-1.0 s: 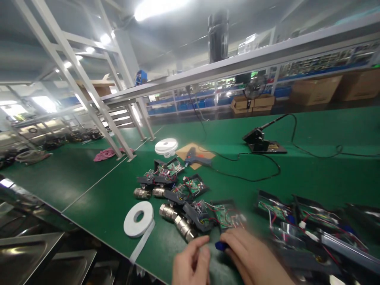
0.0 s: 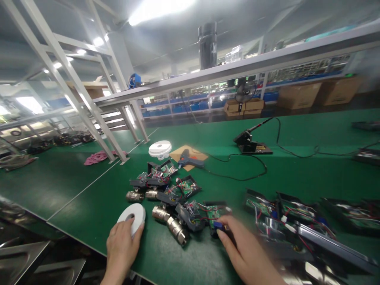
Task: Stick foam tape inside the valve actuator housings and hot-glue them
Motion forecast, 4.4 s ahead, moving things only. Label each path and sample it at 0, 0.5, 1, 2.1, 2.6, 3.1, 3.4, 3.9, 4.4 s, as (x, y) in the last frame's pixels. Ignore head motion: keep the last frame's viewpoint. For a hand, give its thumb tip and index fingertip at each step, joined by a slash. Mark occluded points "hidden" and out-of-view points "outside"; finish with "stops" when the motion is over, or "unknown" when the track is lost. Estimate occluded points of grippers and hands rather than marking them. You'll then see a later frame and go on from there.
white foam tape roll: (132, 218) (200, 200) (203, 202) hidden hidden (120, 214) stops
left hand: (139, 225)/(133, 220) (209, 217)/(208, 205) (211, 218)/(211, 205) unknown
right hand: (219, 230)/(215, 228) (226, 223)/(222, 220) (224, 222)/(219, 217) (225, 217)/(224, 215) unknown

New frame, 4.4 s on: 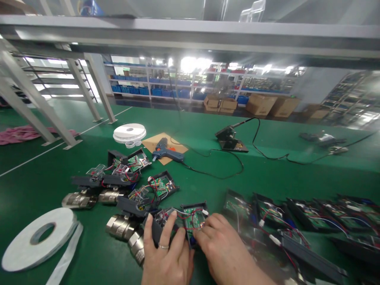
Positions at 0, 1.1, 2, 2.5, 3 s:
valve actuator with open housing: (167, 225) (169, 228) (162, 234) (166, 227) (200, 225)
left hand: (193, 244)/(190, 241) (193, 246)/(195, 242) (163, 246)/(155, 226) (177, 256)/(158, 216) (213, 248)/(194, 220)
right hand: (197, 236)/(196, 241) (207, 242)/(197, 239) (188, 244)/(189, 234) (198, 219)/(196, 220) (212, 201)/(216, 205)

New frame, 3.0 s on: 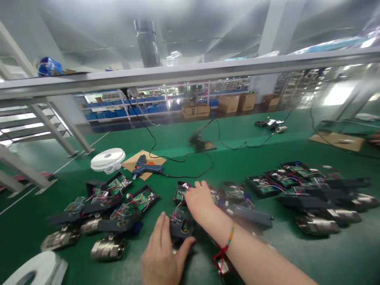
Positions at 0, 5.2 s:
valve actuator with open housing: (181, 222) (191, 196)

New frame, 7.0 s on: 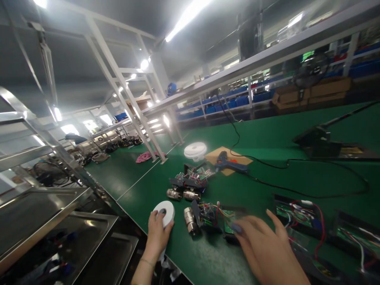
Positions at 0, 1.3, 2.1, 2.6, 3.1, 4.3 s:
white foam tape roll: (164, 214) (214, 207) (181, 204) (174, 207) (168, 209) (168, 209)
left hand: (169, 221)/(164, 215) (230, 228)/(223, 215) (206, 220)/(192, 210) unknown
right hand: (240, 230)/(233, 226) (246, 229)/(237, 227) (245, 221)/(241, 225) unknown

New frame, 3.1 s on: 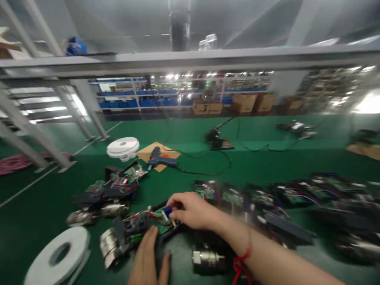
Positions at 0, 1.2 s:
right hand: (168, 216)/(167, 212) (168, 229)/(168, 232)

